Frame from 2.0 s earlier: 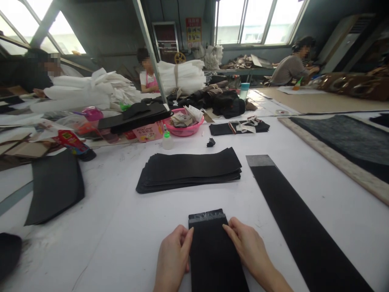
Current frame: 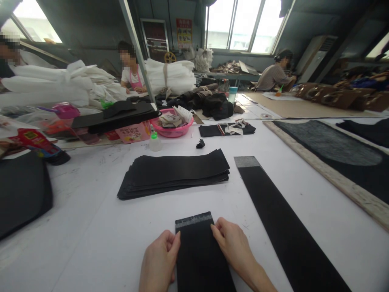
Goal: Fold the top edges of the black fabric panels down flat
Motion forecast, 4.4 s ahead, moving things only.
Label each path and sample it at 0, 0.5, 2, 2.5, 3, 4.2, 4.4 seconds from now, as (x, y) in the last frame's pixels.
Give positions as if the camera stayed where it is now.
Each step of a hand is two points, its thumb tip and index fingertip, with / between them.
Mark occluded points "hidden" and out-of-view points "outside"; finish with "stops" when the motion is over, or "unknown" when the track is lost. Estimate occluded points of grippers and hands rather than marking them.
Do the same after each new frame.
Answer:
black fabric panel with grey edge: (201, 256) (201, 260) (202, 262) (203, 266) (203, 270) stops
left hand: (180, 232)/(176, 253) (178, 231)/(176, 250) (178, 231)/(176, 249) (175, 234)/(179, 230) (178, 230)/(182, 233) (180, 233)/(189, 223) (179, 232)/(190, 219)
right hand: (215, 225)/(219, 237) (214, 225)/(219, 237) (215, 224)/(217, 236) (214, 224)/(217, 226) (198, 223)/(196, 218) (197, 223)/(193, 223) (197, 225)/(191, 222)

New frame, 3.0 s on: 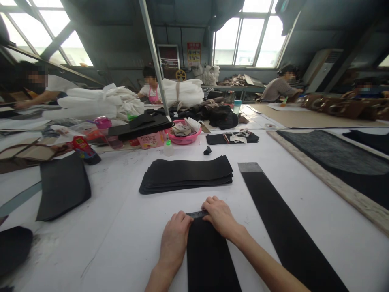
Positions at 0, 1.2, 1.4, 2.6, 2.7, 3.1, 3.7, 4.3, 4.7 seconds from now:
left hand: (189, 221)/(192, 224) (190, 224)/(198, 216) (190, 223)/(199, 214) (183, 223)/(194, 216) (182, 224)/(193, 217) (183, 224)/(192, 217) (189, 225)/(190, 220) (185, 222)/(198, 212) (185, 225)/(194, 214)
right hand: (205, 217)/(204, 213) (205, 216)/(201, 217) (205, 218)/(200, 216) (214, 216)/(212, 217) (215, 216)/(212, 217) (216, 214)/(213, 217) (222, 215)/(219, 216) (208, 223)/(202, 214) (217, 218)/(212, 212)

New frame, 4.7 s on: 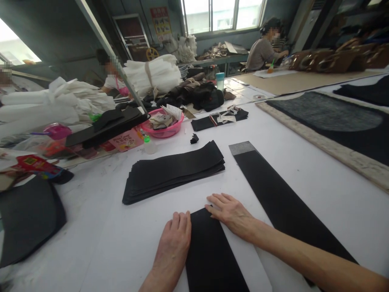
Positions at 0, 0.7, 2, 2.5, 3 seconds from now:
black fabric panel with grey edge: (211, 253) (210, 253) (202, 271) (221, 281) (191, 187)
left hand: (179, 228)/(188, 213) (175, 232)/(184, 217) (182, 244)/(182, 254) (173, 253)/(175, 257) (178, 285)/(184, 242)
right hand: (212, 213)/(206, 207) (202, 214)/(202, 209) (222, 211)/(220, 216) (210, 233)/(213, 242) unknown

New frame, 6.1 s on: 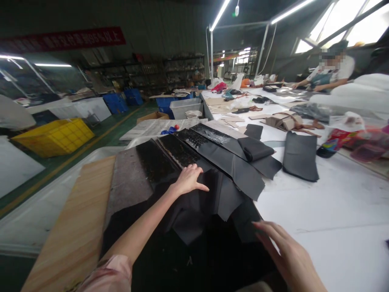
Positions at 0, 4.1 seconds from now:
left hand: (208, 190)/(202, 174) (138, 142)/(138, 143)
right hand: (259, 236)/(252, 226) (206, 183)/(203, 181)

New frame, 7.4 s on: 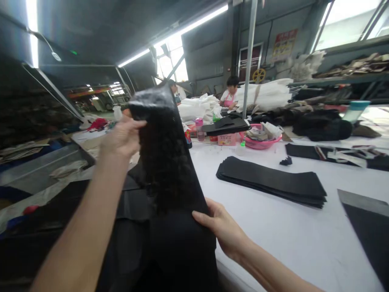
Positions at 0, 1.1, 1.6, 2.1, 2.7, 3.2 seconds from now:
long black panel stack with glue patch: (173, 187) (205, 184) (206, 200) (202, 200) (199, 203) (198, 206)
right hand: (193, 216)/(190, 207) (211, 175)/(213, 173) (219, 204)/(222, 195) (211, 209)/(215, 202) (217, 232)/(214, 225) (229, 223)/(224, 218)

